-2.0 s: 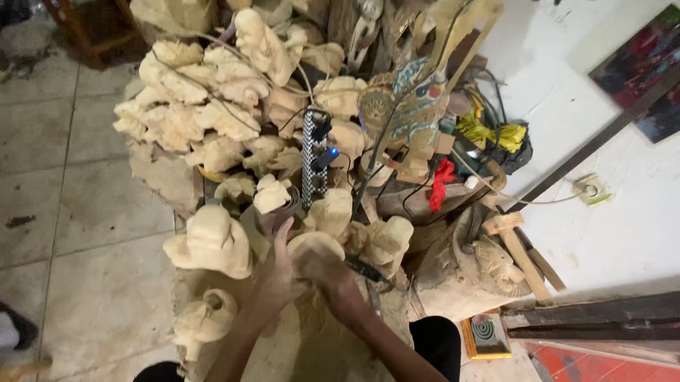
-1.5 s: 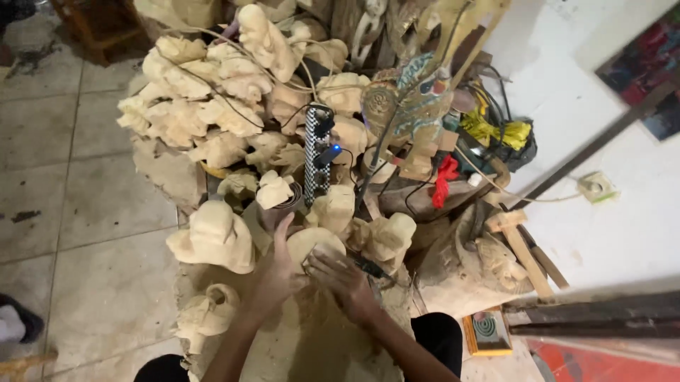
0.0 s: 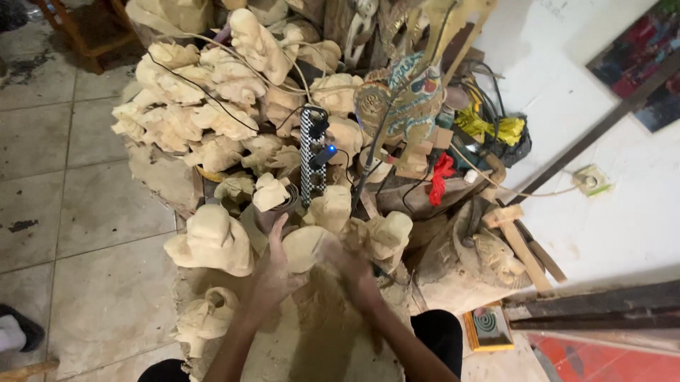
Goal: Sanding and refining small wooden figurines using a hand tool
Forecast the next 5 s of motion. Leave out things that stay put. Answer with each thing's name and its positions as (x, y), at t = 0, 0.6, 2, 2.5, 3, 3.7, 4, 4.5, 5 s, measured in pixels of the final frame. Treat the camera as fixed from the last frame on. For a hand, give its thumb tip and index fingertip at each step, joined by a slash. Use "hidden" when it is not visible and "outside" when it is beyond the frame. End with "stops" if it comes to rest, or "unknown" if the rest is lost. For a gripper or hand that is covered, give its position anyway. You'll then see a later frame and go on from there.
carved wooden figurine with rounded head and face: (308, 249) (296, 240) (280, 231) (279, 232) (270, 252) stops
seated wooden figurine with blocky head: (210, 242) (210, 242) (210, 242) (210, 242) (210, 242) (212, 234) (210, 235) (241, 245) (302, 285)
small grey-blue sandpaper piece: (322, 248) (339, 285) (334, 291) (334, 291) (334, 291) (334, 291) (334, 291) hidden hidden
left hand: (310, 276)/(283, 217) (295, 255)/(253, 213) (293, 256)/(277, 222) (299, 266)/(276, 225) (274, 274)/(258, 253) (224, 266)/(190, 210) (223, 266)/(186, 216) (269, 290)/(202, 225) (327, 308)/(267, 256)
right hand: (329, 248)/(326, 263) (326, 276)/(333, 246) (294, 238)/(283, 217) (292, 242)/(277, 224) (259, 252)/(254, 200) (202, 262)/(231, 205) (207, 256)/(226, 206) (240, 275)/(255, 211) (309, 304)/(318, 255)

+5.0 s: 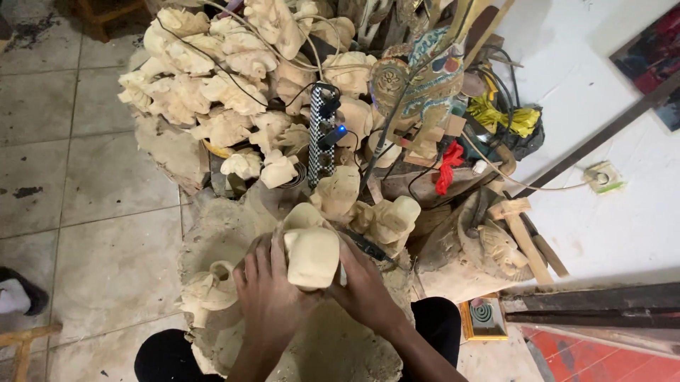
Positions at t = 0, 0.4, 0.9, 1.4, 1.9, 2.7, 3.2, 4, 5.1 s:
carved wooden figurine with rounded head and face: (304, 219) (304, 219) (304, 219) (304, 219) (301, 225) (229, 215) (214, 213) (216, 218) (216, 218)
seated wooden figurine with blocky head: (308, 263) (326, 280) (335, 275) (325, 278) (325, 278) (325, 278) (325, 278) (325, 278) (310, 229)
left hand: (333, 285)/(275, 231) (353, 310)/(297, 249) (349, 300)/(314, 254) (324, 283)/(294, 239) (313, 247)/(296, 219) (243, 232)/(225, 205) (223, 229)/(207, 198) (238, 245)/(205, 217) (318, 242)/(302, 204)
right hand: (316, 281)/(327, 232) (330, 299)/(339, 253) (343, 289)/(342, 249) (372, 271)/(351, 227) (314, 231)/(294, 198) (253, 221)/(231, 185) (233, 222)/(228, 203) (361, 220)/(346, 210) (316, 251)/(327, 201)

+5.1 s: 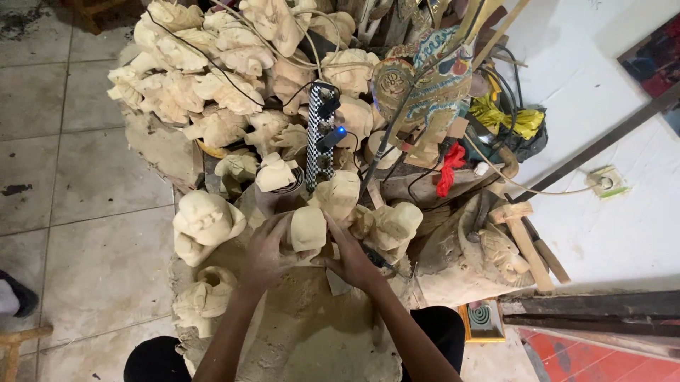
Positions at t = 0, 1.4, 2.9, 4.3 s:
black handheld rotary tool: (374, 258) (371, 253) (338, 263) (331, 265)
left hand: (314, 251)/(297, 211) (320, 242)/(308, 197) (307, 191)/(291, 184) (298, 187)/(286, 180)
right hand: (311, 260)/(323, 208) (373, 273)/(372, 250) (334, 269)/(330, 248) (331, 273)/(327, 252)

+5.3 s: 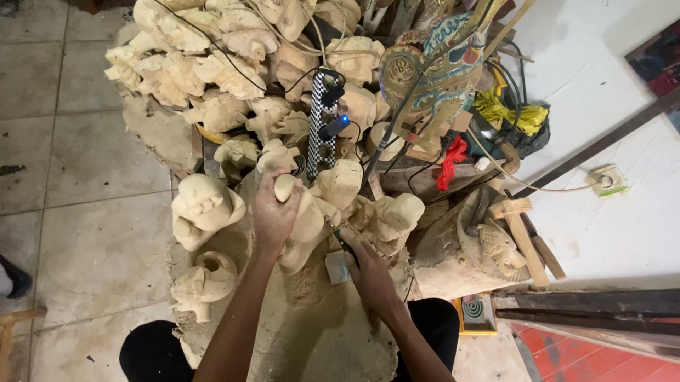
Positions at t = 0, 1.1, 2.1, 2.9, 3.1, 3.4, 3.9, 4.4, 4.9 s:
black handheld rotary tool: (345, 246) (339, 257) (331, 268) (350, 244) (351, 242) (353, 243) (351, 243) (354, 241) (351, 227)
left hand: (298, 180)/(287, 171) (294, 178)/(287, 171) (283, 175)/(278, 167) (282, 176)/(276, 169) (286, 176)/(279, 169) (287, 176)/(281, 169) (286, 174)/(279, 169) (287, 175)/(279, 169) (281, 178)/(271, 172)
right hand: (345, 254)/(341, 238) (337, 261)/(334, 242) (325, 273)/(316, 251) (345, 251)/(343, 231) (350, 246)/(347, 225) (350, 246)/(347, 227) (348, 248)/(345, 231) (352, 245)/(348, 229) (351, 235)/(348, 224)

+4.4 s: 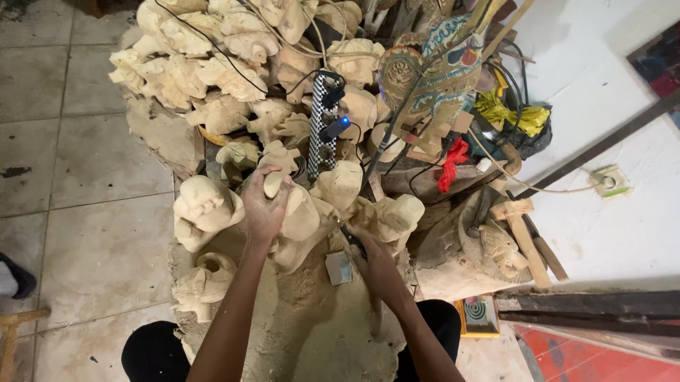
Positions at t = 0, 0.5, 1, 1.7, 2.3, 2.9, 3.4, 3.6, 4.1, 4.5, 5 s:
black handheld rotary tool: (354, 241) (351, 227) (355, 239) (352, 238) (351, 240) (350, 238) (365, 251) (365, 258) (365, 263) (362, 262) (361, 270)
left hand: (287, 176)/(279, 170) (281, 178)/(271, 173) (283, 176)/(278, 172) (306, 194)/(295, 173) (323, 266)/(310, 207) (321, 265)/(306, 212) (317, 266)/(307, 212) (317, 266)/(307, 212) (319, 264)/(306, 209) (323, 263)/(310, 206) (325, 263)/(311, 208)
right hand: (352, 245)/(348, 229) (351, 235)/(348, 224) (349, 243)/(352, 225) (354, 242)/(348, 230) (355, 243)/(349, 230) (354, 241)/(348, 228) (358, 254)/(356, 237) (361, 264)/(358, 248) (361, 264)/(356, 246) (356, 266)/(358, 254) (357, 272)/(357, 263)

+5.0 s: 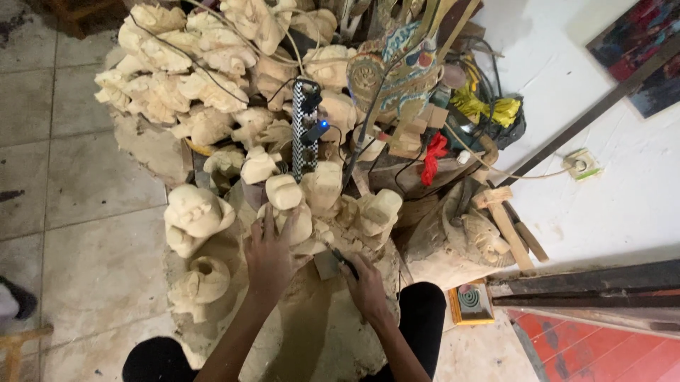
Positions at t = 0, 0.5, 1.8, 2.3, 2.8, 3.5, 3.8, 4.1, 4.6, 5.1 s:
seated wooden figurine with blocky head: (292, 219) (291, 219) (290, 219) (290, 220) (288, 226) (291, 245) (294, 242) (291, 241) (282, 236) (284, 235)
black handheld rotary tool: (345, 263) (340, 266) (331, 263) (344, 256) (342, 246) (341, 239) (339, 243) (339, 244) (336, 243) (336, 235)
left hand: (311, 259)/(293, 207) (303, 261)/(291, 212) (299, 260)/(291, 208) (297, 261)/(291, 212) (298, 268)/(284, 220) (301, 275)/(274, 236) (326, 271)/(292, 224) (325, 263)/(318, 233) (322, 245)/(302, 221) (326, 238)/(303, 218)
right hand: (341, 265)/(341, 256) (339, 266)/(335, 255) (326, 268)/(324, 251) (340, 258)/(340, 246) (340, 245)/(335, 238) (338, 245)/(331, 238) (336, 245)/(328, 237) (337, 247)/(331, 239) (330, 243)/(326, 235) (335, 242)/(335, 234)

